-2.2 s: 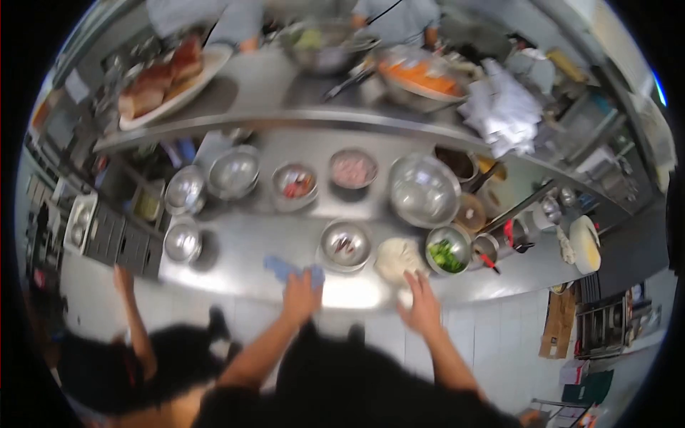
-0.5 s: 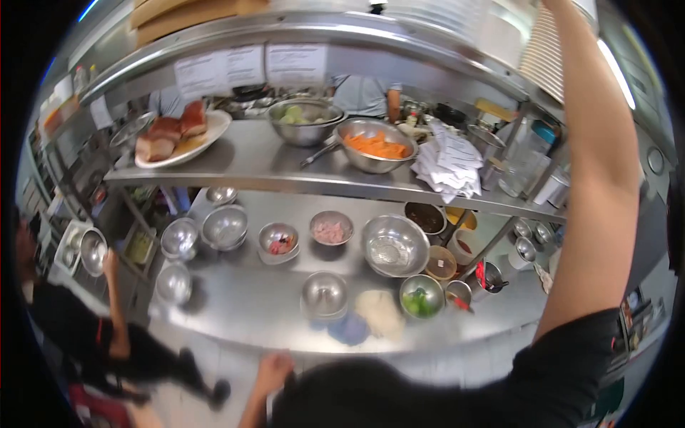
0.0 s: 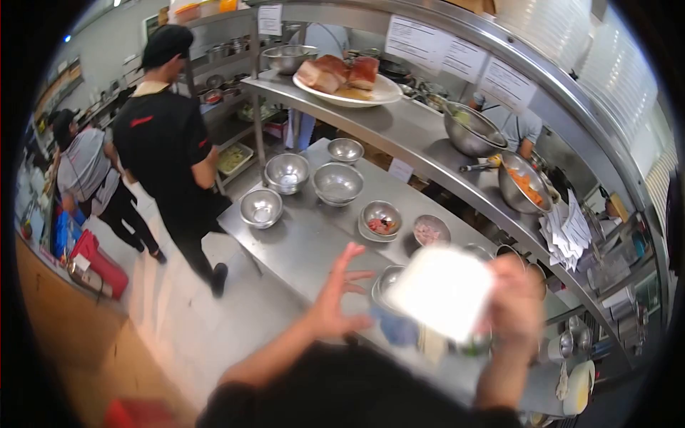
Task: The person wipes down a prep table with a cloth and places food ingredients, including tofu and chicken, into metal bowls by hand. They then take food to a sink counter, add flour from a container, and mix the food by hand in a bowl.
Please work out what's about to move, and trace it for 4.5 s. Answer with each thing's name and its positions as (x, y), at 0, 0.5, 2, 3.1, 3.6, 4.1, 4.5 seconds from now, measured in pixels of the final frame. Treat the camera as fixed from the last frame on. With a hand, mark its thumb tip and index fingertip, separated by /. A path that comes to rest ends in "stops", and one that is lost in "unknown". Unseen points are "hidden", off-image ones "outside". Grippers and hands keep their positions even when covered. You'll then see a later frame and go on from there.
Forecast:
cream cloth: (431, 342) (433, 327) stops
white paper tub: (441, 291) (320, 257) (305, 225) stops
paper order ticket: (413, 42) (413, 42) (421, 45) (403, 51) hidden hidden hidden
left hand: (372, 308)/(362, 256) (310, 255)/(293, 258) (385, 27)/(391, 18) (375, 47)/(391, 27) (300, 166)/(300, 158) (312, 165)/(311, 159) (331, 147)/(328, 141)
right hand: (500, 282)/(492, 270) (425, 348)/(433, 339) (404, 349)/(430, 337) (407, 345)/(431, 337) (407, 365)/(430, 358) (406, 379)/(426, 371) (422, 380)/(437, 372)

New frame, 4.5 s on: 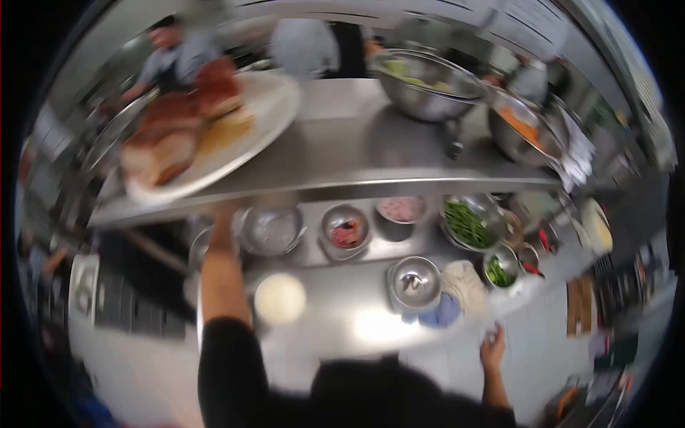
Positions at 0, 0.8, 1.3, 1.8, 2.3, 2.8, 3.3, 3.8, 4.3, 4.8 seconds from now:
medium steel mixing bowl: (270, 228) (327, 272) (366, 324) (375, 328) (387, 331) (388, 334) (388, 334) (374, 333) (487, 331) (501, 320)
large perforated steel colander: (472, 221) (474, 217) (400, 261) (372, 292) (390, 296) (387, 296) (454, 229) (472, 218) stops
bunch of green beans: (466, 223) (466, 224) (402, 266) (372, 328) (372, 328) (372, 328) (372, 328) (373, 334) (488, 330) (501, 319)
left hand: (235, 189)/(227, 184) (292, 281)/(287, 278) (314, 309)/(325, 298) (307, 322)/(331, 304) (356, 339)/(342, 330) (354, 359)/(336, 352) (386, 358)/(379, 352) (360, 353)/(359, 348) (468, 352)/(464, 344) (483, 341)/(480, 337)
right hand: (490, 338)/(497, 324) (479, 241)/(473, 241) (450, 279)/(451, 282) (432, 307)/(440, 305) (449, 297)/(456, 300) (448, 300)/(455, 304) (482, 268)/(477, 270) (500, 271)/(499, 271) (503, 269)/(504, 266) (528, 264)/(525, 261)

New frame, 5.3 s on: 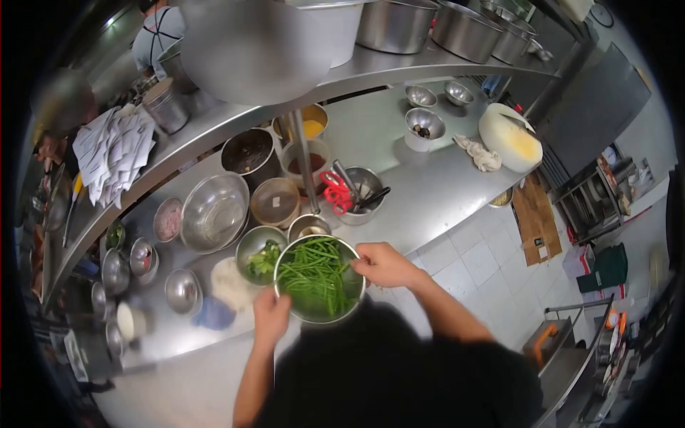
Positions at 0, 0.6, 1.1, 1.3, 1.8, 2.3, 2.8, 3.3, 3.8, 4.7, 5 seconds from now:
medium steel mixing bowl: (319, 278) (416, 158) (382, 146) (383, 147) (421, 166) (150, 268) (153, 266) (141, 281) (222, 286) (376, 140) (376, 140)
bunch of green beans: (316, 277) (416, 158) (382, 146) (383, 147) (421, 166) (147, 270) (151, 270) hidden hidden hidden hidden
small steel bowl of red meat: (141, 257) (141, 257) (141, 257) (141, 257) (142, 261) (113, 266) (135, 259) (134, 268) (220, 273) (376, 128) (376, 128)
left hand: (284, 296)/(288, 295) (318, 313)/(314, 319) (309, 385)/(310, 392) (218, 345)/(223, 352) (140, 277)/(144, 282) (110, 282)/(116, 282) (129, 275)/(135, 279) (157, 330)/(160, 332) (203, 376)/(204, 377) (297, 384)/(295, 387) (301, 398)/(302, 401)
right hand: (356, 265)/(356, 264) (442, 171)/(439, 174) (397, 154)/(396, 156) (398, 156)/(397, 159) (445, 178)/(442, 180) (158, 259)/(161, 263) (152, 263)/(158, 261) (146, 269)/(146, 270) (225, 268)/(227, 258) (405, 148)/(406, 147) (319, 253)/(316, 241)

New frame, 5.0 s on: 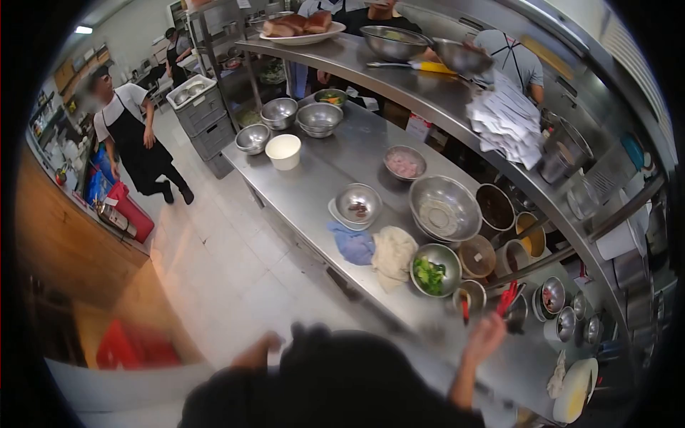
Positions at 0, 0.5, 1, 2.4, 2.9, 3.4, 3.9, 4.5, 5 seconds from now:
small steel mixing bowl: (253, 138) (253, 138) (253, 138) (246, 119) (235, 143) (266, 264) (332, 331) (526, 362) (559, 358)
left hand: (286, 343)/(282, 345) (237, 312)/(237, 310) (221, 311)/(220, 314) (184, 175)/(185, 174) (207, 216)/(210, 218) (244, 265)/(251, 256) (320, 336)/(323, 337) (527, 361)/(535, 350) (565, 352)/(571, 343)
right hand: (486, 322)/(493, 315) (343, 251)/(356, 249) (273, 217)/(281, 219) (251, 110)/(253, 107) (243, 138)/(247, 136) (307, 253)/(314, 251) (538, 340)/(542, 331) unknown

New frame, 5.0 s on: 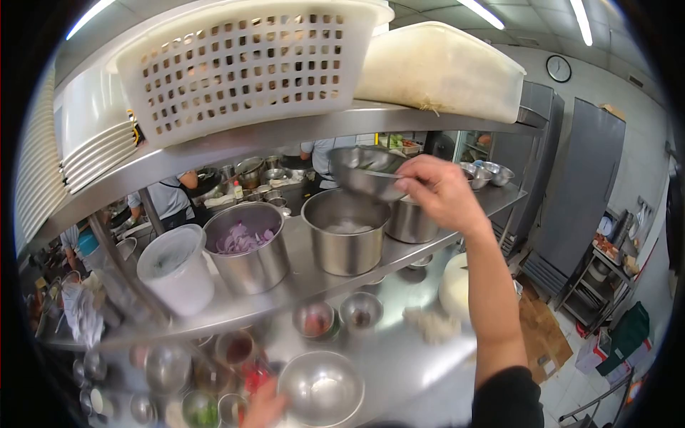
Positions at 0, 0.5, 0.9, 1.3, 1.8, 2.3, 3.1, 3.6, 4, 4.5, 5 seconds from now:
small steel mixing bowl: (320, 389) (429, 312) (455, 259) (451, 257) (448, 258) (446, 253) (446, 253) (445, 254) (444, 253) (449, 264) (451, 261)
steel bowl of green chilies: (370, 171) (345, 203) stops
white tofu cube: hidden hidden hidden hidden hidden (416, 202) (429, 194) (445, 273) (445, 271) (443, 277) (447, 277)
white tofu cube: hidden hidden hidden hidden hidden hidden hidden hidden (430, 208) (459, 278) (461, 278)
left hand: (288, 399)/(295, 380) (393, 325)/(389, 309) (430, 269)/(427, 265) (427, 267)/(422, 262) (421, 268)/(418, 264) (418, 262)/(416, 260) (418, 261)/(414, 257) (416, 262)/(413, 257) (413, 260)/(412, 256) (416, 263)/(412, 269) (421, 263)/(418, 268)
right hand: (403, 184)/(404, 179) (413, 210)/(398, 204) (409, 216)/(389, 206) (410, 214)/(400, 213) (405, 212)/(395, 208) (419, 198)/(407, 190) (423, 183)/(414, 180) (403, 211)/(393, 205) (424, 182)/(421, 186) (412, 220)/(399, 214) (411, 216)/(399, 212)

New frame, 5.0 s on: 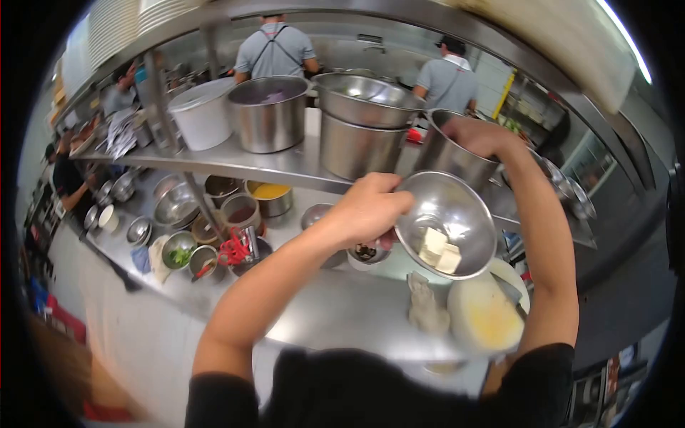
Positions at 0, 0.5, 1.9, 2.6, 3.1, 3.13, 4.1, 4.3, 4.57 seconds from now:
small steel mixing bowl: (444, 225) (443, 222) (442, 220) (430, 240) (441, 246) (440, 246) (147, 212) (126, 188) (132, 205)
white tofu cube: (432, 245) (442, 244) (446, 234) (431, 256) hidden hidden hidden hidden hidden
white tofu cube: hidden (452, 202) (432, 243) (416, 266) hidden hidden hidden hidden hidden
left hand: (409, 203)/(408, 211) (413, 205)/(420, 207) (412, 202)/(422, 192) (394, 231)/(408, 219) (393, 243)/(402, 243) (392, 243)/(400, 244) (127, 222)/(131, 220) (118, 198)/(119, 197) (131, 206)/(132, 207)
right hand: (450, 161)/(440, 152) (469, 136)/(465, 134) (458, 174)/(450, 162) (485, 167)/(465, 151) (473, 171)/(469, 161) (475, 168)/(471, 159) (231, 286)/(232, 277) (173, 256)/(179, 247) (178, 217)/(185, 226)

